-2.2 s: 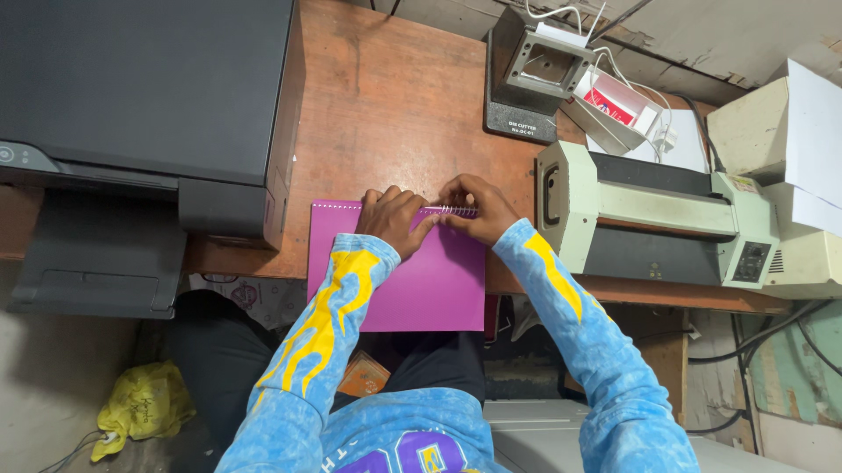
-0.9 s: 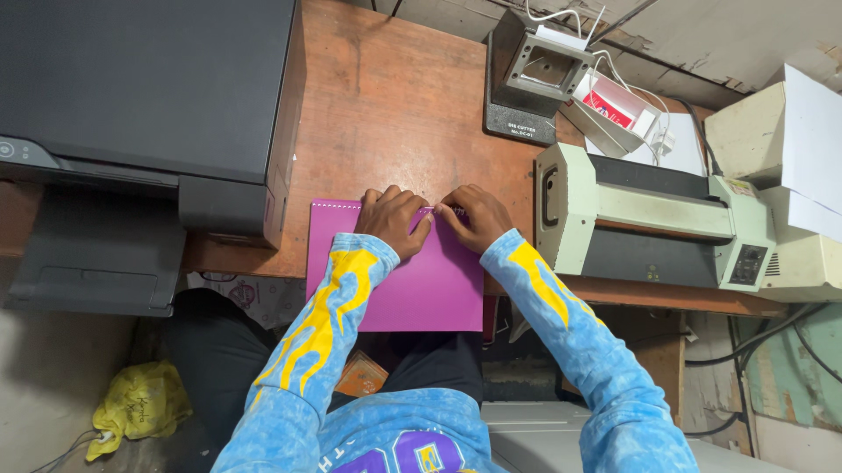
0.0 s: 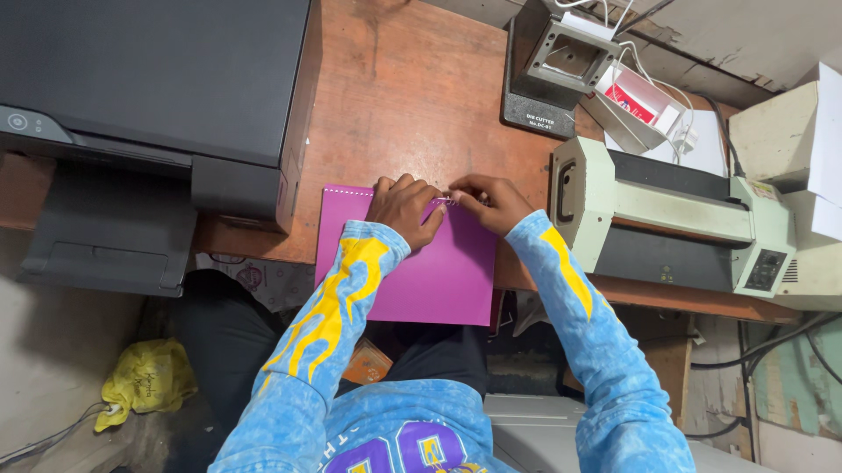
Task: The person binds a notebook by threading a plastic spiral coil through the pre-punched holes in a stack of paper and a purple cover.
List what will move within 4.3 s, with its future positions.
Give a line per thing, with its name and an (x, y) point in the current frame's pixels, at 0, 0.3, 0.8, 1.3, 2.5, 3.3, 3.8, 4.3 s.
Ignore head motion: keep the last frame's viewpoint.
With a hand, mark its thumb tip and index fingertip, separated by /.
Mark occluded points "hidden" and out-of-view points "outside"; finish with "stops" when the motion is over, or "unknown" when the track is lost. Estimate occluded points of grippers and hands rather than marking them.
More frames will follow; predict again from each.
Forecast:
white plastic spiral coil: (451, 200) (468, 204) stops
left hand: (441, 210)/(436, 199) (440, 212)/(437, 200) (440, 213)/(437, 199) (441, 214)/(438, 199) (428, 214)/(441, 165) stops
right hand: (456, 199)/(454, 190) (452, 206)/(455, 198) (446, 212)/(449, 197) (450, 208)/(448, 198) (449, 205)/(454, 206) stops

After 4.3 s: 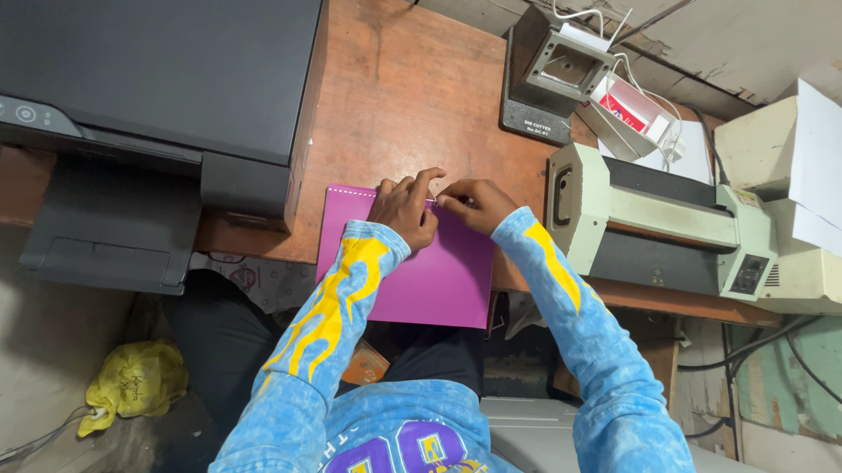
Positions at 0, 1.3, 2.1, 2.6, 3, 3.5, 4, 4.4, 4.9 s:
purple-covered punched paper stack: (414, 263) (419, 254) (416, 216) (436, 274) (414, 275) (413, 273) stops
white plastic spiral coil: (463, 202) (482, 237) (583, 200) (546, 212) (517, 216) (517, 213) (534, 209) (524, 212) (514, 216)
left hand: (425, 215)/(440, 170) (379, 240)/(341, 180) (382, 231)/(372, 216) (451, 221)/(437, 197) (423, 222)/(414, 224) (420, 227)/(416, 216) stops
right hand: (443, 202)/(442, 199) (475, 238)/(491, 231) (478, 204)/(483, 189) (464, 223)/(458, 207) (441, 220)/(438, 219) (440, 215)/(434, 212) (444, 214)/(440, 215) (440, 222)/(437, 213) (431, 224)/(435, 211)

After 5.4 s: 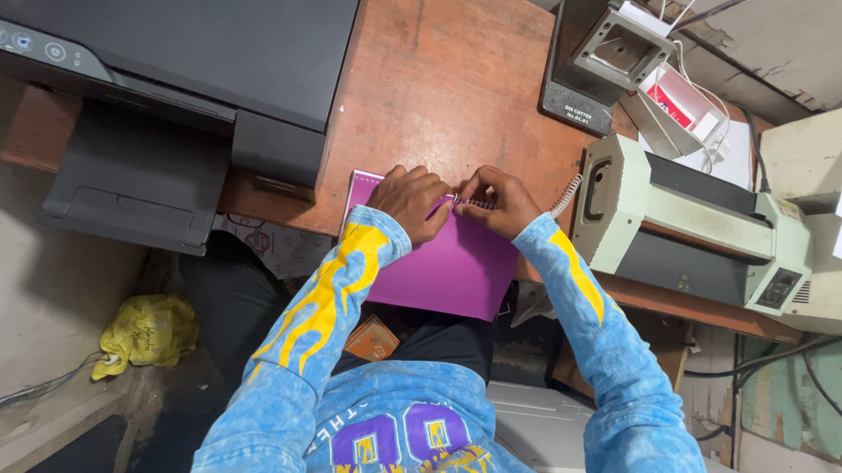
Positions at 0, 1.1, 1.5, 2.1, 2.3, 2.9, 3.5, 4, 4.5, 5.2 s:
left hand: (446, 205)/(441, 199) (446, 210)/(445, 196) (446, 211)/(456, 163) (445, 214)/(455, 163) (443, 214)/(457, 161) (430, 210)/(454, 154) (431, 210)/(455, 155) (432, 210)/(457, 155) (432, 207)/(457, 155) (431, 204)/(450, 160)
right hand: (458, 207)/(465, 197) (461, 201)/(464, 202) (462, 195)/(456, 188) (455, 200)/(454, 198) (453, 200)/(456, 190) (452, 203)/(450, 189) (453, 196)/(449, 185) (456, 197)/(451, 195) (451, 194)/(448, 196) (446, 198)/(444, 193)

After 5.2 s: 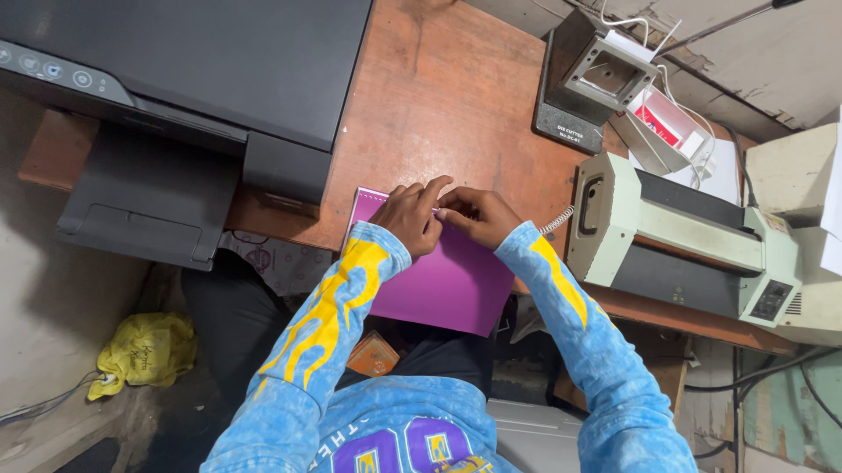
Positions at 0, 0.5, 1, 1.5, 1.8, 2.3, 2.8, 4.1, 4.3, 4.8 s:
white plastic spiral coil: (542, 230) (541, 234) (535, 234) (533, 241) (539, 243) (542, 236) (538, 236) (496, 230) (493, 232) (529, 239)
left hand: (429, 219)/(447, 177) (427, 217)/(444, 178) (422, 211)/(438, 179) (427, 212)/(435, 196) (424, 219)/(418, 210) stops
right hand: (444, 213)/(442, 209) (444, 212)/(446, 217) (442, 213)/(445, 214) (438, 219)/(440, 213) (440, 215)/(439, 211) (441, 213)/(437, 207) (441, 213)/(438, 212) (469, 225)/(473, 224) (467, 228)/(469, 221) (441, 221)/(444, 215)

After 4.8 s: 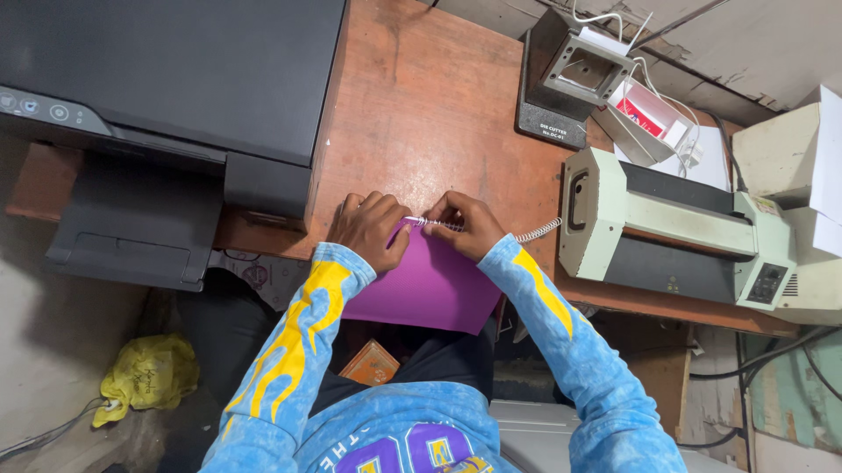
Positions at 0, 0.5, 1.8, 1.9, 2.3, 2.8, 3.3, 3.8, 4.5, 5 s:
purple-covered punched paper stack: (412, 273) (412, 272) (425, 237) stops
white plastic spiral coil: (516, 239) (512, 238) (514, 181) (513, 181) (490, 176) (498, 181) (492, 179) (497, 177) (497, 178) (510, 183)
left hand: (406, 229)/(405, 220) (407, 230)/(404, 221) (409, 186)/(408, 173) (410, 186)/(407, 173) (412, 186)/(405, 176) (411, 188)/(405, 178) (406, 188)/(408, 154) (403, 186)/(409, 151) (403, 185)/(409, 157) (403, 187)/(408, 161)
right hand: (427, 227)/(431, 220) (415, 231)/(419, 215) (447, 178)/(451, 175) (441, 178)/(449, 173) (418, 177)/(421, 170) (425, 179)/(425, 171) (416, 178)/(418, 169) (422, 171)/(427, 170) (417, 170)/(422, 173) (419, 169)/(415, 163)

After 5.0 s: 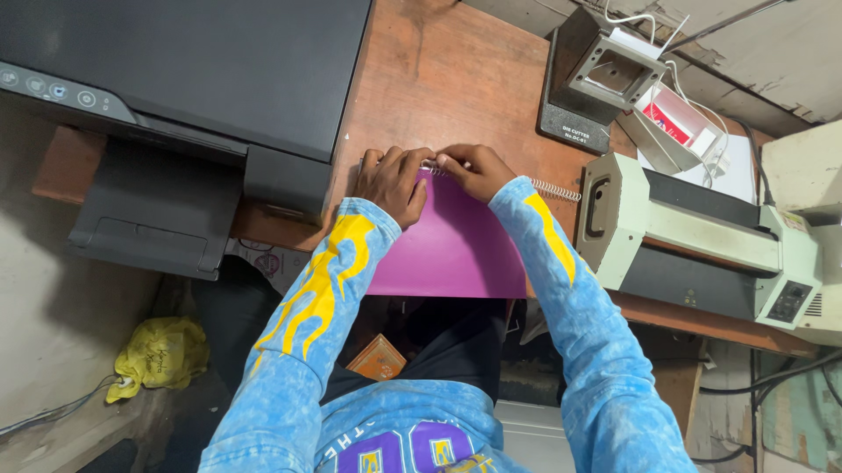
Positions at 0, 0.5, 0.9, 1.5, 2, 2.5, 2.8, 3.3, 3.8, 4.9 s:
white plastic spiral coil: (530, 183) (529, 181) (476, 179) (477, 184) (486, 186) (490, 188) (482, 182) (515, 191) (488, 187) (491, 187)
left hand: (422, 182)/(428, 156) (418, 184)/(424, 156) (417, 187)/(424, 142) (418, 187)/(427, 153) (388, 176)/(352, 133) (405, 195)/(392, 187) (411, 189)/(397, 184) (408, 190)/(404, 177) (409, 193)/(404, 181) (409, 196)/(403, 186)
right hand: (438, 165)/(434, 159) (458, 165)/(468, 145) (482, 145)/(492, 116) (476, 193)/(482, 171) (492, 190)/(491, 183) (495, 192)/(495, 184) (486, 195)/(485, 177) (434, 182)/(438, 174) (490, 179)/(489, 190) (470, 187)/(467, 185)

